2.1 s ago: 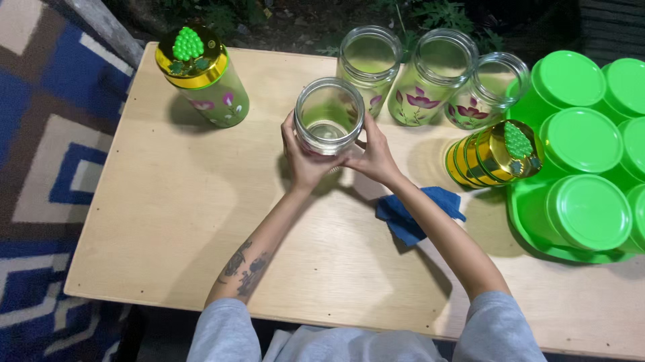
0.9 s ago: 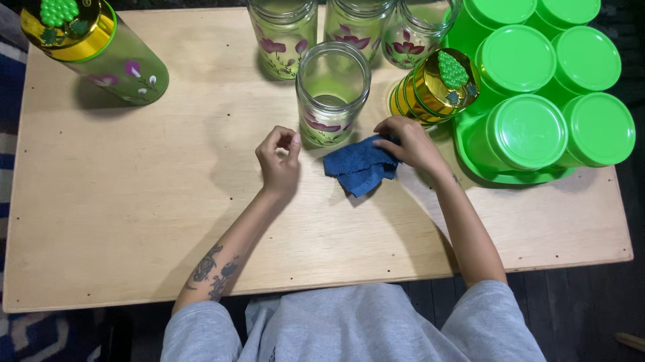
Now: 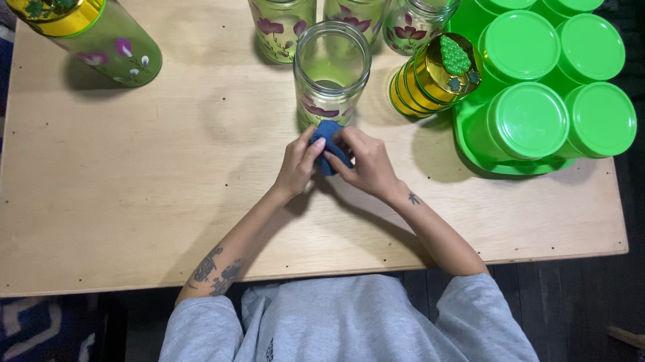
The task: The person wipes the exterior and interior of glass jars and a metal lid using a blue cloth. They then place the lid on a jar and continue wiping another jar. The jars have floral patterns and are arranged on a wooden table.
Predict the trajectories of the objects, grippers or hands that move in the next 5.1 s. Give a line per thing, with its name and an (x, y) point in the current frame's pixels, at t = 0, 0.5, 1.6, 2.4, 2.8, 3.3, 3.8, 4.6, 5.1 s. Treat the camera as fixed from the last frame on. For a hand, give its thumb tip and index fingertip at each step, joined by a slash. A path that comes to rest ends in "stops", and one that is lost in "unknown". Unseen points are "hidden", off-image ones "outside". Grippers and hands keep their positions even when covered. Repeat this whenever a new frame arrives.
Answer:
blue cloth: (331, 147) (264, 93) (266, 61) (208, 25) (254, 51) (288, 30) (289, 12) (304, 0) outside
left hand: (321, 141)/(323, 130) (284, 80)/(268, 63) (296, 84)/(286, 50) (315, 78)/(305, 37) (292, 76)/(282, 47) (343, 96)/(337, 67) (305, 18)/outside (317, 19)/outside (321, 92)/(289, 52)
right hand: (330, 155)/(338, 139) (347, 99)/(381, 33) (335, 106)/(355, 38) (337, 105)/(357, 37) (334, 103)/(355, 35) (333, 106)/(353, 39) (331, 104)/(355, 37) (332, 105)/(350, 38) (332, 109)/(351, 38)

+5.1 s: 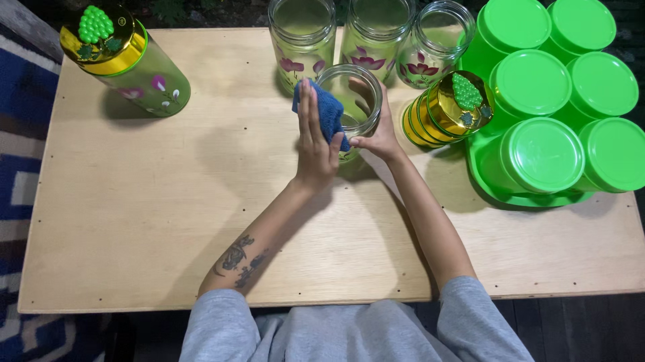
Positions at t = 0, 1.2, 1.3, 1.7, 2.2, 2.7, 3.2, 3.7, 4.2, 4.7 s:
green glass jar with painted flowers: (346, 111) (343, 112) (344, 112) (375, 107) (366, 129) (351, 132) (340, 130) (342, 131) (339, 123) (334, 126)
blue cloth: (324, 113) (306, 112) (307, 104) (359, 132) (363, 91) (340, 125) (297, 122) (342, 120) (315, 148) (304, 144)
left hand: (339, 127)/(309, 91) (301, 106)/(311, 97) (305, 107)/(302, 86) (386, 181)/(381, 128) (395, 123)/(384, 71) (356, 143)/(342, 102) (300, 115)/(289, 93) (360, 143)/(364, 106) (313, 144)/(298, 120) (295, 126)/(320, 114)
right hand: (348, 141)/(367, 76) (347, 152)/(369, 75) (347, 146)/(368, 76) (414, 107)/(387, 87) (404, 105)/(373, 93) (373, 113)/(356, 103) (368, 138)/(367, 105) (362, 145)/(363, 106) (336, 143)/(381, 82) (335, 156)/(370, 88)

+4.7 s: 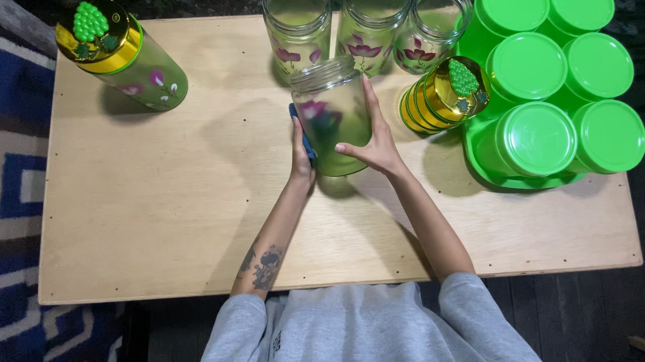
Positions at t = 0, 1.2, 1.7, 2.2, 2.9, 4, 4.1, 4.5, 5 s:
green glass jar with painted flowers: (333, 117) (346, 134) (360, 109) (354, 134) (345, 118) (336, 117) (339, 117) (334, 127) (335, 121)
blue cloth: (303, 135) (313, 142) (333, 153) (320, 166) (335, 119) (352, 115) (334, 128) (369, 96) (369, 98)
left hand: (294, 117)/(319, 104) (328, 128)/(330, 120) (334, 142)/(327, 124) (298, 117)/(323, 129) (318, 136)/(322, 150) (311, 133)/(324, 137) (318, 136)/(321, 144) (317, 130)/(320, 145) (334, 116)/(312, 122)
right hand: (335, 147)/(368, 78) (351, 168)/(339, 91) (325, 166)/(338, 117) (331, 165)/(318, 146) (334, 138)/(331, 109) (326, 142)/(333, 104) (315, 158)/(317, 117) (365, 96)/(362, 87) (368, 103)/(362, 90)

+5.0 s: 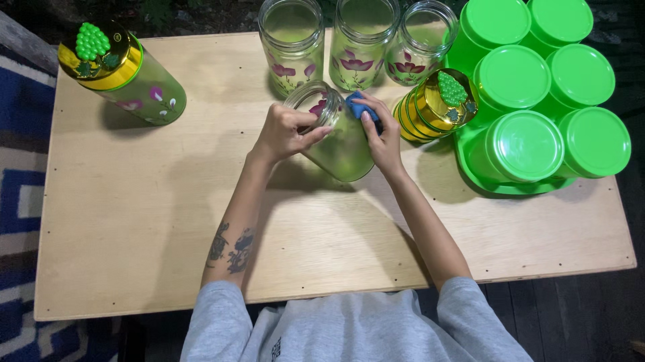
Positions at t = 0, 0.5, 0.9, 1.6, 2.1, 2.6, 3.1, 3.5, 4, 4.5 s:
green glass jar with painted flowers: (331, 132) (322, 128) (320, 129) (301, 136) (295, 138) (303, 137) (321, 124) (330, 126) stops
blue cloth: (363, 110) (346, 136) (340, 115) (328, 138) (329, 114) (343, 132) (362, 124) (367, 138) (366, 121) (371, 106)
left hand: (330, 128)/(309, 134) (336, 111)/(320, 88) (326, 108)/(319, 85) (315, 117)/(276, 107) (309, 123)/(265, 82) (319, 123)/(273, 84) (350, 141)/(295, 91) (360, 142)/(306, 99) (359, 147)/(309, 100) (360, 166)/(291, 98)
right hand: (362, 114)/(356, 102) (350, 152)/(340, 136) (345, 136)/(332, 124) (334, 156)/(323, 144) (336, 136)/(326, 117) (344, 137)/(343, 117) (365, 119)/(363, 102) (370, 132)/(369, 118) (359, 103)/(351, 95) (369, 91)/(364, 82)

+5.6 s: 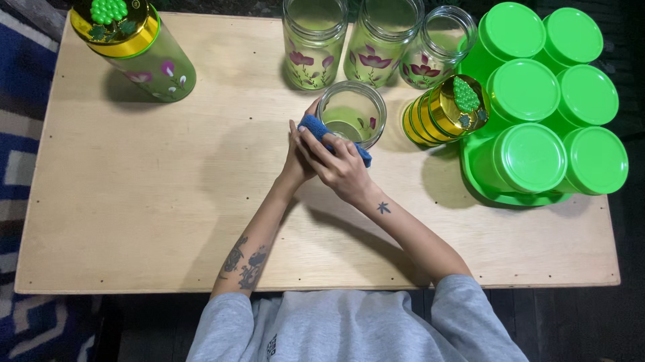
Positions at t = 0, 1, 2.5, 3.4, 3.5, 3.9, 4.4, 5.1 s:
blue cloth: (331, 139) (353, 95) (386, 125) (368, 157) (368, 157) (378, 132) (386, 137) (389, 135)
left hand: (345, 142)/(324, 98) (351, 170)/(319, 103) (361, 161)/(319, 99) (344, 161)/(336, 78) (349, 160)/(335, 84) (368, 150)/(313, 98) (371, 156)/(314, 118) (369, 160)/(317, 110)
right hand: (319, 160)/(302, 144) (333, 99)/(326, 88) (389, 123)/(392, 104) (377, 152)/(378, 129) (375, 159)/(380, 135) (381, 132)/(383, 105) (386, 141)/(390, 117) (393, 137)/(393, 114)

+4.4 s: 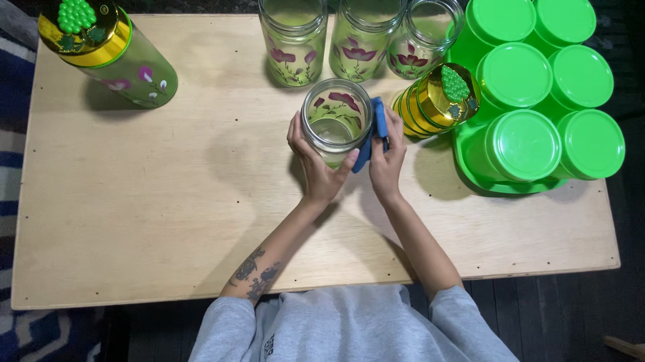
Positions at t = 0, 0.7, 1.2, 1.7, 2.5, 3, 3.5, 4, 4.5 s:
blue cloth: (374, 131) (377, 129) (372, 143) (371, 142) (301, 107) (383, 120) (366, 93) (368, 164) (347, 187)
left hand: (359, 152)/(298, 116) (357, 157)/(301, 107) (358, 157)/(303, 107) (357, 159)/(303, 104) (348, 163)/(291, 107) (353, 164)/(306, 107) (354, 164)/(306, 108) (355, 165)/(304, 107) (343, 189)/(338, 173)
right hand: (375, 135)/(377, 110) (381, 131)/(381, 107) (364, 118)/(357, 110) (368, 149)/(373, 125) (316, 137)/(304, 130) (385, 107)/(378, 87) (356, 100)/(349, 89) (373, 151)/(374, 139) (352, 182)/(357, 167)

